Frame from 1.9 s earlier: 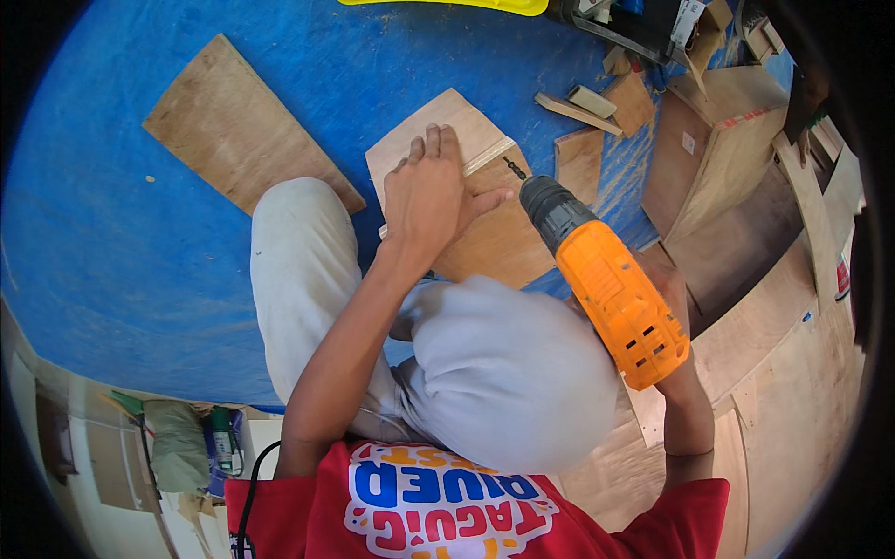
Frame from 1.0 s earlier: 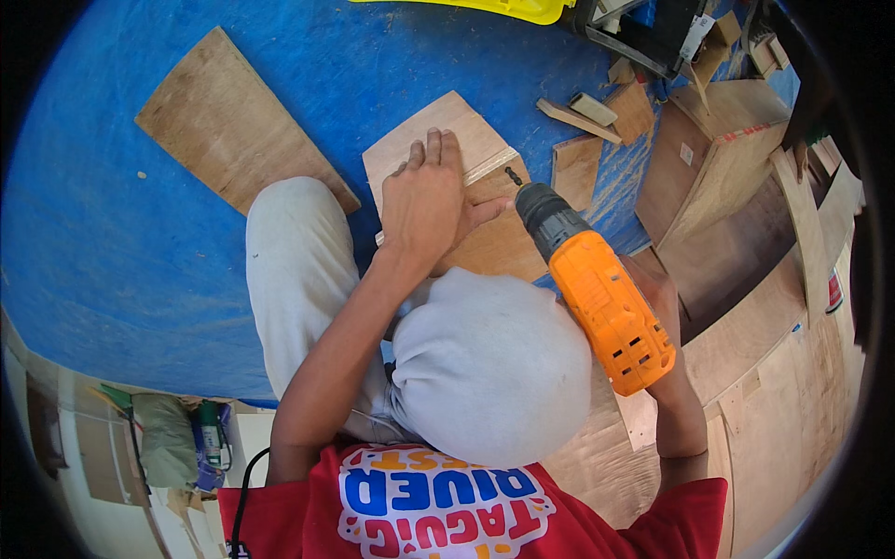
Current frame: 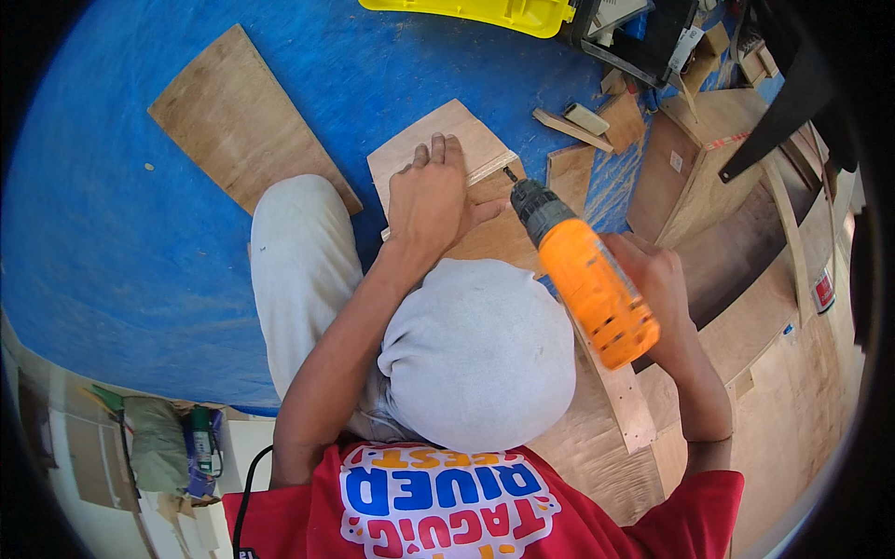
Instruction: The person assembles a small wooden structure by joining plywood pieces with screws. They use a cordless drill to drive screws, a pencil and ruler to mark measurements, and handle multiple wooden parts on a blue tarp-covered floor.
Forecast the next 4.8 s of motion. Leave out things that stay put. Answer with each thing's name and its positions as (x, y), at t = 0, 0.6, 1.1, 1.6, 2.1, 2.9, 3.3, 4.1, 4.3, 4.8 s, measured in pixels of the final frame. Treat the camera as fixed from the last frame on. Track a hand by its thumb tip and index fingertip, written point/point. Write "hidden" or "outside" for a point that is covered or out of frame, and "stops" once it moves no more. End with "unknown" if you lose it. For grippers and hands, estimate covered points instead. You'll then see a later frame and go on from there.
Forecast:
orange cordless drill: (582, 273) (579, 268) (607, 267) (495, 245) (488, 239) (493, 241) (501, 226) (585, 322) (574, 329) (569, 355)
U-shaped plywood assembly: (473, 200) (466, 203) (472, 221) (465, 208) stops
black screw: hidden hidden hidden hidden hidden (715, 101) (404, 211) (466, 215) (467, 216) (450, 240)
left hand: (492, 206)/(445, 138) (493, 202)/(447, 144) (496, 178)/(446, 136) (617, 51)/(598, 17) (684, 52)/(680, 34) (730, 104)/(726, 91) (399, 211)/(412, 191) (459, 227)/(471, 207) (461, 228)/(473, 206) (446, 243)/(455, 228)
right hand: (583, 291)/(597, 250) (574, 288)/(589, 246) (568, 272)/(569, 266) (504, 249)/(531, 234) (499, 251)/(518, 227) (506, 247)/(527, 226) (514, 237)/(539, 216) (550, 334)/(564, 317) (553, 328)/(559, 311) (553, 351)/(557, 321)

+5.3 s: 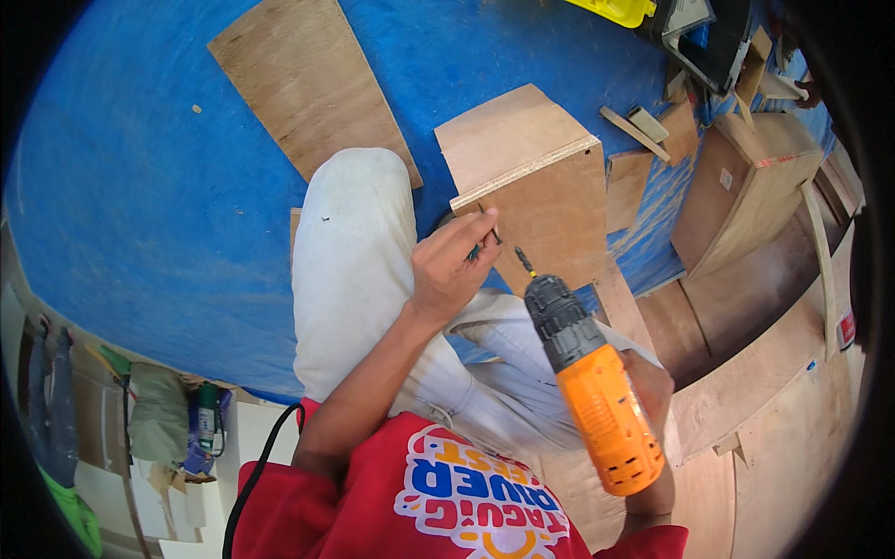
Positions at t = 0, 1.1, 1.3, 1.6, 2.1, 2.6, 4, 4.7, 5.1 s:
orange cordless drill: (597, 391) (557, 383) (558, 382) (562, 382) (561, 378) (569, 377) (569, 378) (560, 378) (561, 377)
left hand: (485, 234)/(491, 210) (489, 234)/(496, 213) (490, 232)/(496, 211) (489, 231)/(497, 211) (495, 231)/(491, 196) (492, 222)/(454, 167) (485, 224)/(451, 174) (483, 226)/(494, 211) (482, 227)/(493, 212)
right hand: (582, 385)/(596, 350) (527, 390)/(547, 373) (527, 389)/(549, 370) (527, 388)/(547, 370) (522, 390)/(544, 369) (527, 396)/(551, 368) (529, 391)/(550, 371) (518, 390)/(539, 374) (517, 392)/(539, 370)

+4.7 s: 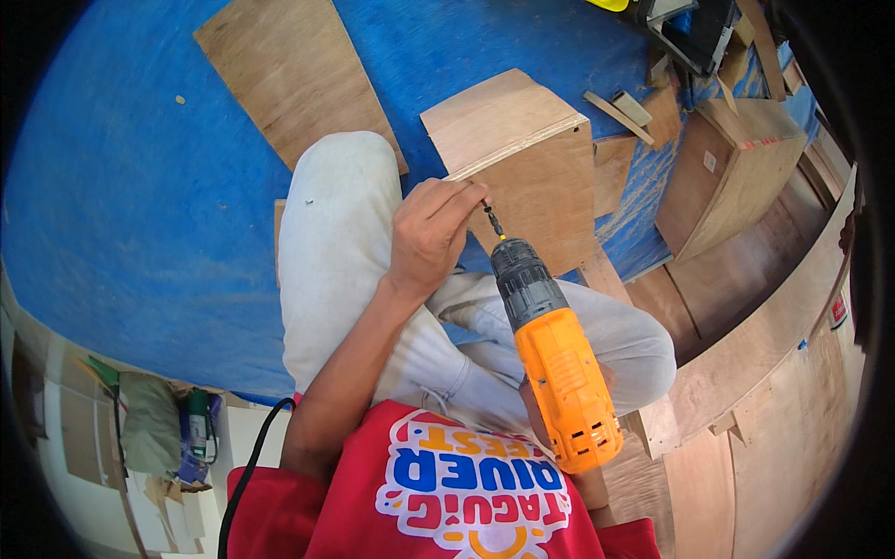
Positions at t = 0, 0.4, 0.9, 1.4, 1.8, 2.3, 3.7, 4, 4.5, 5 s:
orange cordless drill: (558, 358) (559, 356) (556, 356) (550, 355) (548, 356) (548, 354) (543, 344) (542, 340) (539, 333) (534, 328)
black screw: (481, 198) (479, 197) (479, 198) (479, 197) (480, 199) (478, 191) (473, 187) stops
left hand: (472, 207)/(483, 191) (471, 208)/(482, 192) (475, 207)/(481, 191) (480, 203)/(481, 187) (480, 207)/(471, 170) (478, 210)/(447, 161) (477, 208)/(471, 201) stops
right hand: (516, 373)/(537, 354) (515, 374)/(536, 350) (512, 385)/(537, 349) (512, 388)/(538, 348) (513, 386)/(538, 344) (514, 385)/(539, 339) (525, 361)/(542, 338) (521, 363)/(542, 332) (523, 356)/(544, 322) (523, 349)/(544, 312)

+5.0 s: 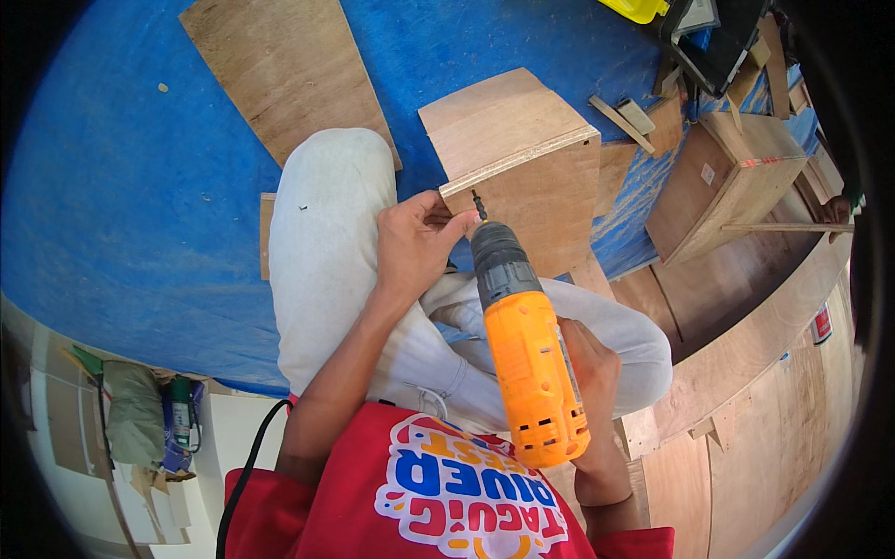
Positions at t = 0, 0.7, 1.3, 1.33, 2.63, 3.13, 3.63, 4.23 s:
orange cordless drill: (527, 344) (533, 329) (516, 334) (521, 332) (644, 371) (618, 391) (609, 385) (616, 375)
U-shaped plywood assembly: (522, 175) (523, 175) (522, 179) (522, 180) (510, 191) stops
left hand: (472, 215)/(466, 206) (470, 214)/(463, 206) (469, 219)/(460, 214) (469, 219)/(460, 215) (444, 151)/(400, 89) (739, 98)/(736, 82) (686, 79)/(688, 74) (709, 80)/(706, 73)
right hand: (516, 364)/(538, 328) (521, 352)/(540, 309) (526, 353)/(546, 310) (526, 353)/(545, 309) (632, 389)/(663, 352) (622, 400)/(643, 374) (613, 399)/(624, 369) (615, 389)/(630, 354)

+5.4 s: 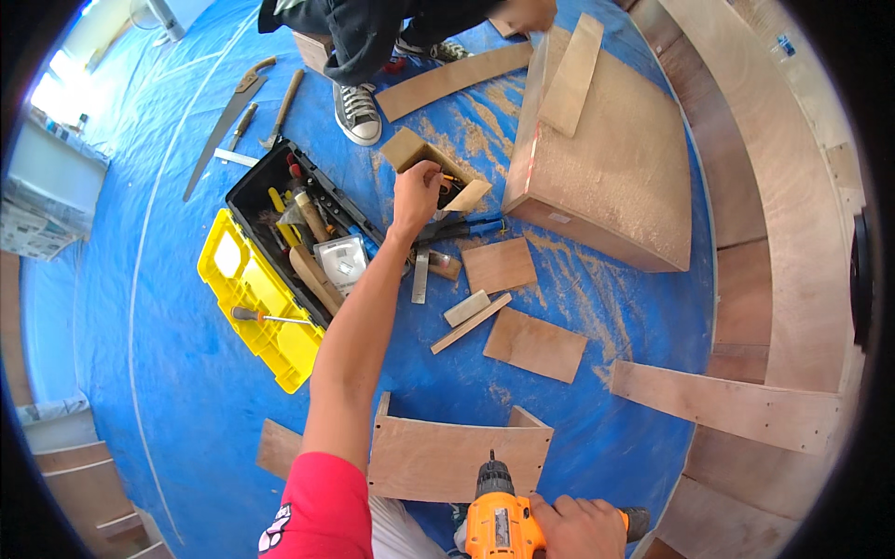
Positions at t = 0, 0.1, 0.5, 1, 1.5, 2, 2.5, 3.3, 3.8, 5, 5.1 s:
orange cordless drill: (502, 524) (500, 520) (548, 488) (465, 519) (468, 535) (486, 533) (482, 533) (476, 529) (448, 529) (469, 528) (466, 529)
black screw: hidden (435, 184) (347, 439) (389, 464) (394, 462) (394, 460) (392, 460) (399, 458) stops
left hand: (440, 175)/(437, 167) (436, 190)/(434, 182) (351, 443)/(345, 435) (394, 470)/(386, 466) (398, 468)/(390, 465) (399, 467)/(391, 463) (397, 467)/(388, 462) (389, 462)/(410, 454) stops
right hand: (538, 535)/(540, 513) (540, 536)/(539, 510) (526, 512)/(526, 488) (456, 542)/(457, 527) (455, 551)/(455, 535) (473, 551)/(470, 535) (474, 550)/(466, 534) (467, 553)/(461, 529) (440, 547)/(438, 529) (463, 551)/(457, 521) (462, 552)/(457, 522)

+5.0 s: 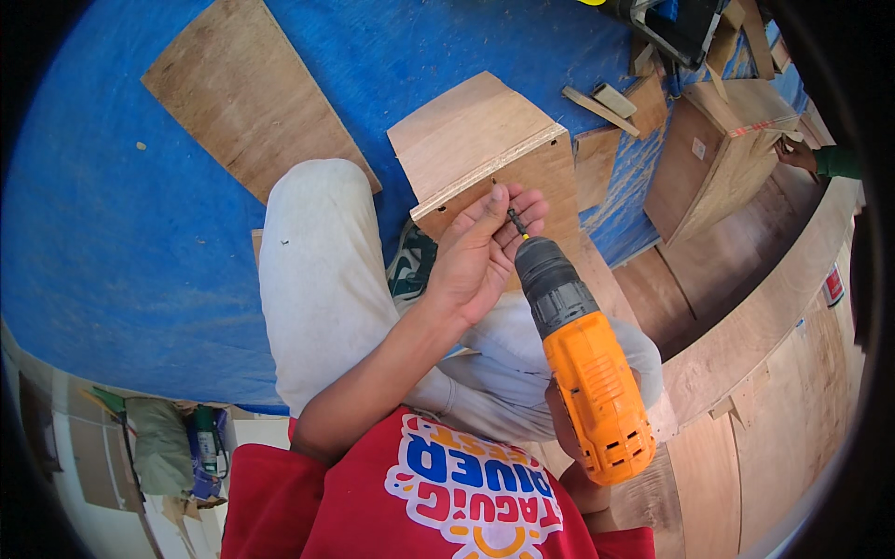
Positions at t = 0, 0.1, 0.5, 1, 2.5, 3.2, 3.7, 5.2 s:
orange cordless drill: (587, 363) (584, 363) (578, 364) (561, 362) (543, 348) (534, 341) (539, 337) (746, 210)
U-shaped plywood assembly: (498, 177) (498, 177) (497, 176) (498, 176) (497, 177) (497, 180) (495, 177) (508, 201)
left hand: (493, 187)/(517, 192) (493, 188)/(517, 191) (436, 178)/(521, 189) (412, 207)/(509, 199) (407, 213)/(509, 206) (405, 213)/(507, 205) (405, 218)/(508, 207) (490, 161)/(479, 144)
right hand: (541, 382)/(565, 344) (541, 383)/(567, 346) (539, 376)/(564, 359) (534, 375)/(558, 338) (541, 364)/(565, 322) (540, 359)/(562, 314) (552, 352)/(568, 310) (731, 233)/(742, 220)

